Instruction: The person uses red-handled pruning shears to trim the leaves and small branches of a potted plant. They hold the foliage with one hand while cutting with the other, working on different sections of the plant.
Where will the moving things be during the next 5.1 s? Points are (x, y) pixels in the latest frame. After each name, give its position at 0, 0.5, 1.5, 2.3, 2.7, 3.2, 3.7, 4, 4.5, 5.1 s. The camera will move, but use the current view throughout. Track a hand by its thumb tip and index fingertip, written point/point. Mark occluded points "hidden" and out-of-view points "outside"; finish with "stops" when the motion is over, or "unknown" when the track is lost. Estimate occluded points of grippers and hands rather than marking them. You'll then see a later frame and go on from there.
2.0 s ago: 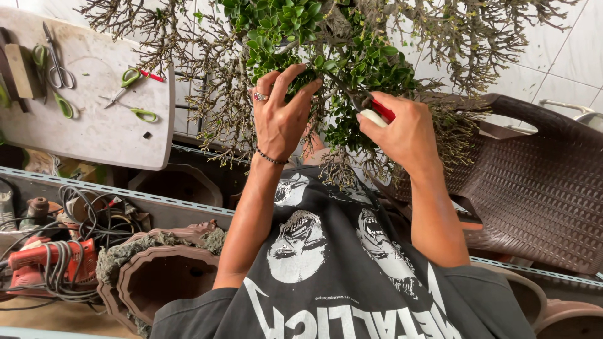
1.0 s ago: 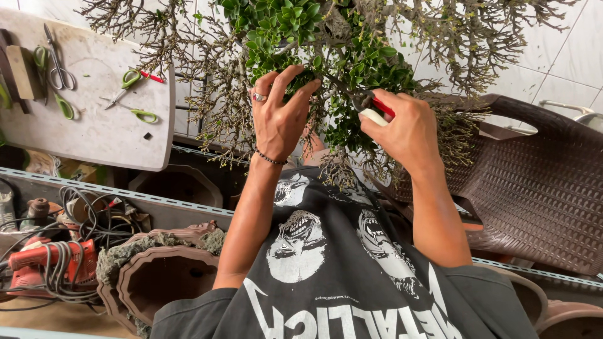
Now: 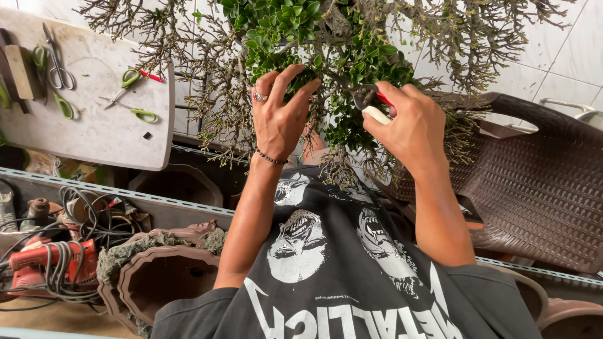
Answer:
red and white handled pruning shears: (368, 98) (361, 91) (359, 135) (339, 118) (335, 115) (331, 119) (321, 120) (317, 119) (331, 122) (347, 144)
left hand: (301, 88)/(317, 83) (300, 89)/(318, 81) (302, 89)/(304, 74) (298, 91)/(298, 73) (296, 91)/(297, 75) (296, 91)/(295, 68) (294, 94)/(298, 69) (290, 92)/(300, 73) (296, 95)/(296, 66) (312, 77)/(304, 68)
right hand: (364, 111)/(378, 90) (362, 106)/(378, 87) (353, 145)/(351, 147) (335, 124)/(341, 137) (330, 122)/(337, 135) (328, 127)/(330, 136) (317, 126)/(316, 134) (316, 125)/(309, 134) (320, 128)/(326, 132) (339, 152)/(339, 153)

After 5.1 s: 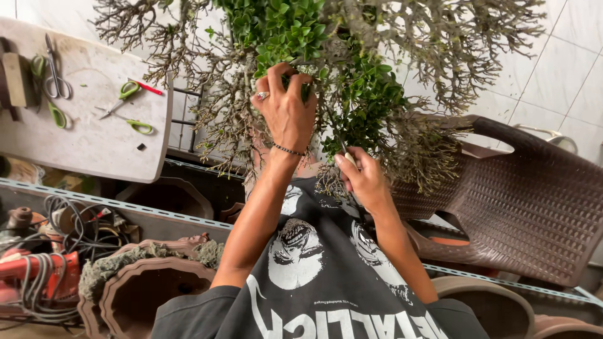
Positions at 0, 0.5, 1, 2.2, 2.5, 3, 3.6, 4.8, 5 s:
red and white handled pruning shears: (346, 152) (351, 162) (356, 165) (349, 119) (350, 116) (383, 134) (397, 145) (410, 149) (413, 151)
left hand: (314, 89)/(307, 81) (311, 85)/(312, 83) (309, 87)/(312, 84) (280, 108)/(277, 107) (274, 108)/(272, 100) (304, 92)/(306, 90) (311, 85)/(309, 83) (341, 62)/(328, 73) (338, 63)/(327, 71)
right hand: (339, 158)/(338, 160) (348, 169)/(347, 164) (350, 171)/(350, 164) (341, 130)/(355, 117) (345, 128)/(355, 117) (367, 138)/(380, 127) (388, 149)/(394, 139) (404, 161)/(406, 148) (406, 163)/(408, 149)

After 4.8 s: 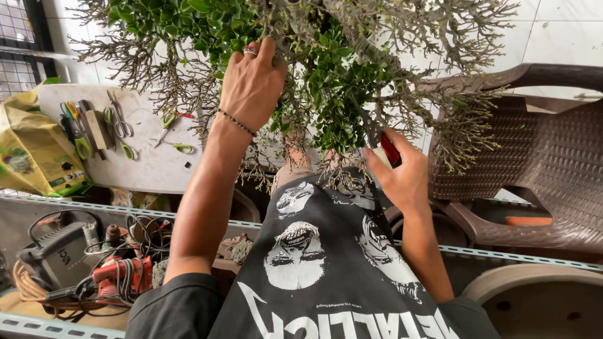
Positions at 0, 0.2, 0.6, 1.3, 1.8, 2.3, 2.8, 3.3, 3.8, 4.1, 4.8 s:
red and white handled pruning shears: (376, 136) (379, 137) (384, 138) (383, 138) (380, 146) (340, 161) (308, 154) (301, 139) (306, 139) (306, 147) (299, 139)
left hand: (281, 63)/(275, 76) (280, 64)/(272, 74) (267, 76)/(276, 79) (292, 69)/(288, 72) (265, 107)/(266, 109) (243, 144)/(233, 127) (277, 114)/(265, 109) stops
right hand: (367, 150)/(376, 134) (369, 152)/(378, 135) (375, 152)/(381, 137) (373, 153)/(382, 141) (368, 158)/(384, 142) (335, 171)/(334, 169) (309, 157)/(301, 170) (315, 137)/(290, 159) (321, 135)/(294, 156) (313, 146)/(299, 165) (310, 136)/(292, 157)

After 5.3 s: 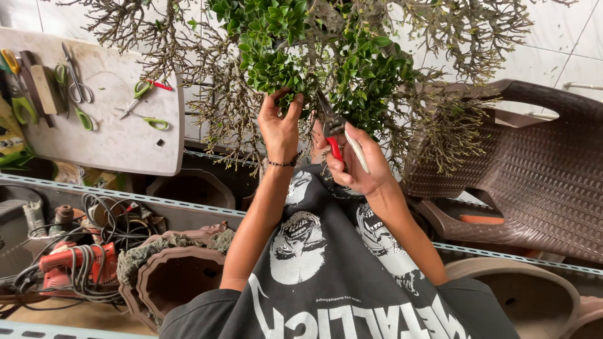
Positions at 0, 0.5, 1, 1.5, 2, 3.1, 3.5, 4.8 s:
red and white handled pruning shears: (334, 127) (329, 123) (329, 128) (332, 129) (327, 123) (334, 130) (335, 140) (343, 121)
left hand: (298, 97)/(288, 88) (297, 98)/(287, 89) (297, 92)/(288, 87) (299, 91)/(290, 87) (298, 93)/(289, 86) (298, 105)/(285, 88) (294, 111)/(279, 93) (296, 104)/(292, 96)
right hand: (347, 126)/(320, 145) (342, 122)/(314, 142) (337, 129)/(321, 151) (332, 134)/(328, 155) (324, 128)/(316, 150) (330, 138)/(329, 146) (335, 147)/(340, 143) (353, 136)/(362, 110)

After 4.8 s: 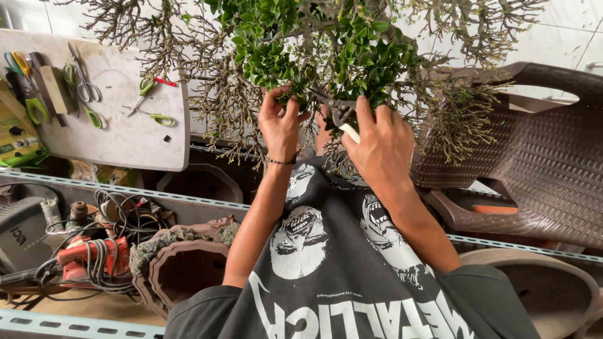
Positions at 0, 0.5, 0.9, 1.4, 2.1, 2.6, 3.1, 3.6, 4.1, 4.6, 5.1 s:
red and white handled pruning shears: (341, 113) (329, 109) (334, 108) (330, 109) (331, 108) (336, 116) (338, 129) (333, 126) (335, 128) (322, 131) (325, 136)
left hand: (294, 97)/(289, 89) (294, 97)/(290, 89) (294, 97)/(290, 89) (293, 99)/(289, 89) (293, 100)/(289, 85) (284, 98)/(279, 85) (284, 90)/(286, 85) stops
right hand: (352, 128)/(360, 101) (335, 123)/(344, 95) (343, 123)/(351, 94) (340, 124)/(348, 98) (330, 122)/(351, 99) (334, 129)/(349, 105) (334, 144)/(346, 118) (334, 135)/(345, 107) (334, 141)/(347, 116) (323, 133)/(318, 156) (324, 139)/(328, 157)

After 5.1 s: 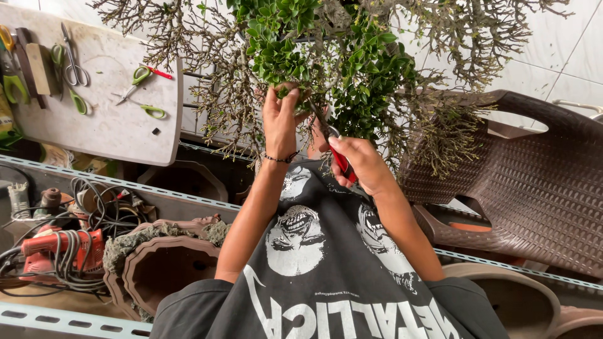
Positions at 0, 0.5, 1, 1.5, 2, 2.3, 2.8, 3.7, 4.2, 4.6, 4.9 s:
red and white handled pruning shears: (331, 135) (328, 129) (321, 124) (324, 129) (326, 128) (334, 137) (338, 140) (345, 143) (341, 142) (330, 137) (324, 133)
left hand: (293, 91)/(293, 85) (288, 92)/(287, 87) (288, 94)/(287, 88) (297, 94)/(286, 88) (298, 97)/(285, 91) (294, 103)/(288, 94) (294, 93)/(296, 93) (304, 103)/(304, 89) (305, 100)/(305, 97) (292, 109)/(294, 103) (297, 109)/(289, 100)
right hand: (330, 137)/(331, 156) (328, 132)/(324, 151) (326, 124)/(316, 143) (329, 124)/(314, 146) (333, 125)/(317, 146) (335, 137)/(334, 158) (339, 142)/(337, 164) (347, 145)/(343, 167) (341, 145)/(339, 167) (336, 139)/(329, 159) (328, 136)/(317, 154)

